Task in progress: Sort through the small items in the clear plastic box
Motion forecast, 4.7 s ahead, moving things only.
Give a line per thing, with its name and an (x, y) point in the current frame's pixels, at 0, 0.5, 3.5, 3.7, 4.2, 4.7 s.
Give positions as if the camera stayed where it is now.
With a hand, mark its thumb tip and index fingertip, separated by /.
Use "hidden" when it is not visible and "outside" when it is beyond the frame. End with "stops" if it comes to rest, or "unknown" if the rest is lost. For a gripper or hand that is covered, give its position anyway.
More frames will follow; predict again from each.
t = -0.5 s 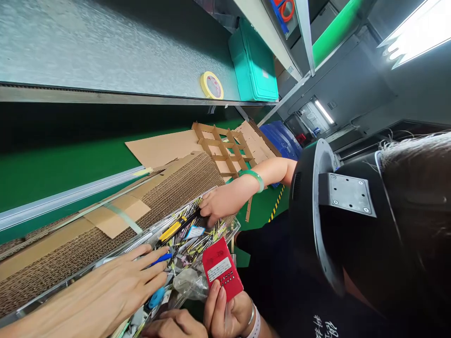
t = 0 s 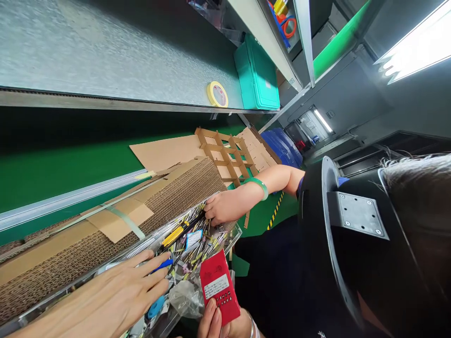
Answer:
white glue bottle with blue cap: hidden (147, 265) (111, 293) (103, 294) (116, 296) hidden
right hand: (173, 295)/(164, 306) (219, 222)/(220, 237) (140, 319)/(121, 311) (139, 325)/(126, 318) (161, 305)/(164, 306) unknown

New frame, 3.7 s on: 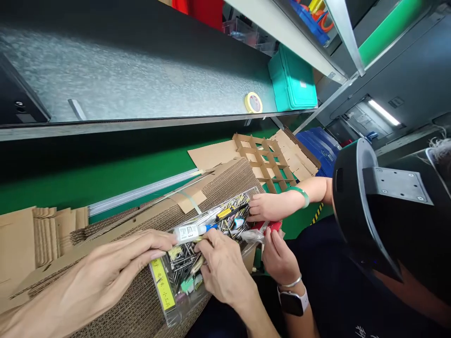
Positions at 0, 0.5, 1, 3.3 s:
yellow-handled pliers: hidden (200, 251) hidden (202, 264)
small flat red case: hidden (228, 246) hidden (226, 306)
left hand: (154, 255)/(171, 243) (165, 253)/(176, 243) (199, 246)/(201, 250) (180, 282)/(194, 276)
right hand: (204, 263)/(197, 256) (219, 250)/(220, 254) unknown

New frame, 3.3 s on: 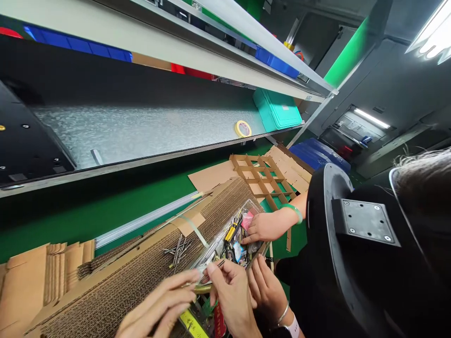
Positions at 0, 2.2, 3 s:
yellow-handled pliers: (202, 287) (201, 264) (201, 264)
bunch of thin metal bits: (178, 252) hidden (211, 279)

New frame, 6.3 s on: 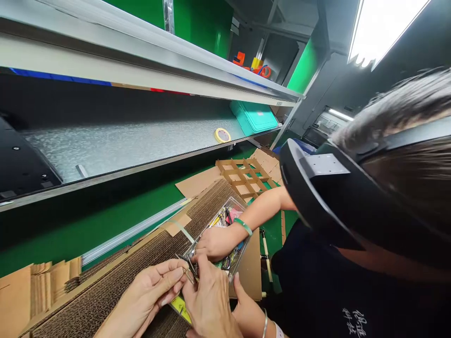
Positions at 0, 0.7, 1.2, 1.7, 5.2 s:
clear plastic box: (211, 253) (211, 253) (211, 253) (211, 253) (205, 222)
bunch of thin metal bits: (187, 269) (196, 270) (202, 269) (201, 273) hidden
left hand: (186, 270)/(192, 269) (194, 270)/(197, 266) (193, 273)/(197, 271) (196, 274)/(199, 272) (155, 235)/(148, 241)
right hand: (192, 278)/(190, 261) (191, 272)/(193, 267) (216, 262)/(211, 265) (210, 267)/(205, 271) (243, 212)/(244, 222)

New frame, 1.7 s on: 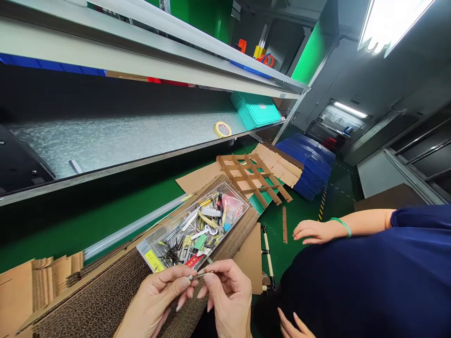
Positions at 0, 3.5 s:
clear plastic box: (194, 230) (204, 220)
left hand: (192, 276)/(197, 273) (151, 233)/(145, 239)
right hand: (207, 270)/(203, 272) (244, 209)/(245, 220)

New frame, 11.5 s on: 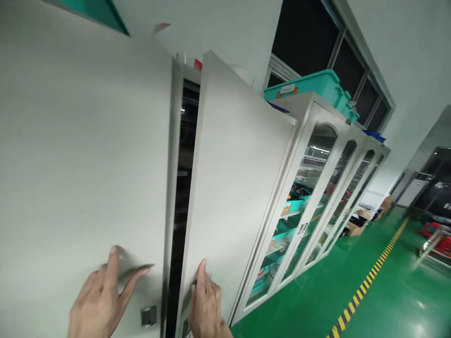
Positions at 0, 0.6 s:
grey cabinet door: (88, 178) (108, 188)
grey cabinet door with key: (233, 197) (235, 163)
left hand: (146, 274)/(115, 249) (169, 245)/(128, 227)
right hand: (196, 291)/(204, 265) (189, 268)/(193, 255)

